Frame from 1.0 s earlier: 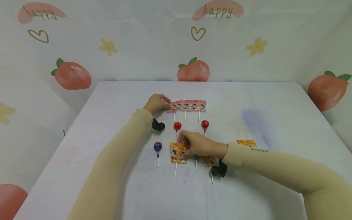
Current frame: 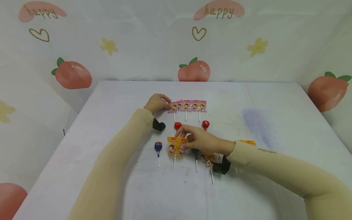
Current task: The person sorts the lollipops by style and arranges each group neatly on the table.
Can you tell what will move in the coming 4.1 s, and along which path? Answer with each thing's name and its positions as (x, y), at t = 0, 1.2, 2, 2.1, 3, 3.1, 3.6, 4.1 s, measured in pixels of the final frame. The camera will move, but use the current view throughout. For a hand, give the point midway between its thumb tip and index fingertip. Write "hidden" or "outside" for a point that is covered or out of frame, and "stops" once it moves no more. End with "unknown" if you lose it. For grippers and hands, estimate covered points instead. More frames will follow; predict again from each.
flat lollipop in orange wrapper: (176, 147) (193, 119) (212, 102) (212, 102) (216, 100) (215, 101) (213, 107) (213, 108)
right hand: (176, 144) (195, 113) (216, 97) (216, 96) (219, 94) (218, 95) (215, 102) (216, 103)

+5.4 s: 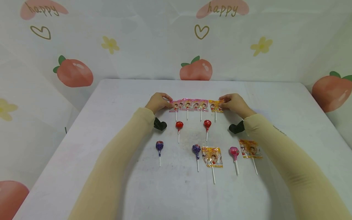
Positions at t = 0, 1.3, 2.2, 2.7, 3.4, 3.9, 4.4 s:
right hand: (218, 102) (218, 102) (219, 98) (218, 96) (209, 125) (206, 144) (205, 150)

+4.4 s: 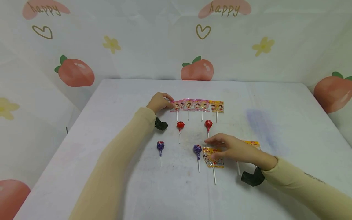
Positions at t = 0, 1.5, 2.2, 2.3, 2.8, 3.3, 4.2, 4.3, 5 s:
flat lollipop in orange wrapper: (213, 159) (213, 158) (214, 158) (214, 158) (214, 155) (215, 153) (223, 127) (225, 125) (236, 106)
right hand: (207, 150) (207, 156) (210, 156) (210, 156) (209, 152) (210, 149) (223, 122) (225, 119) (238, 100)

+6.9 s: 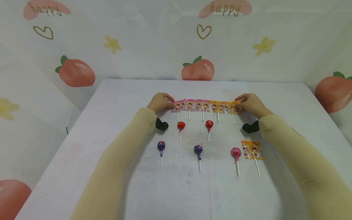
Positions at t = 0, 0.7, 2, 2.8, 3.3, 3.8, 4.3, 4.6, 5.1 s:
right hand: (233, 103) (234, 103) (236, 98) (253, 103) (258, 123) (255, 143) (252, 151) stops

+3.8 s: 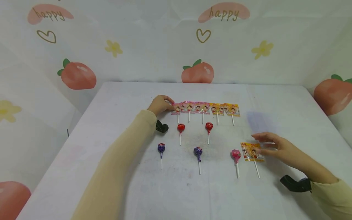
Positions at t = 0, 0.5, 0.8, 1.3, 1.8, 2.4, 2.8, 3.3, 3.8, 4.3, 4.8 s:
flat lollipop in orange wrapper: (253, 153) (252, 153) (252, 153) (252, 153) (252, 152) (252, 152) (252, 152) (252, 151) (252, 151) (251, 147) (252, 137)
right hand: (254, 145) (251, 153) (251, 153) (250, 153) (250, 153) (249, 152) (249, 152) (249, 152) (249, 150) (249, 145) (249, 134)

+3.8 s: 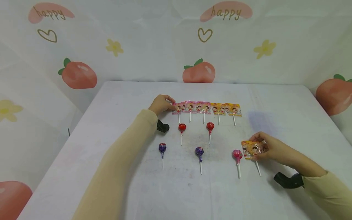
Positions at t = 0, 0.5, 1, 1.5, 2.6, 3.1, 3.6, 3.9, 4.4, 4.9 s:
flat lollipop in orange wrapper: (254, 151) (252, 147) (254, 138) (258, 119) (254, 107) (250, 110) stops
right hand: (250, 151) (250, 146) (251, 135) (256, 116) (254, 103) (250, 106) (249, 106) stops

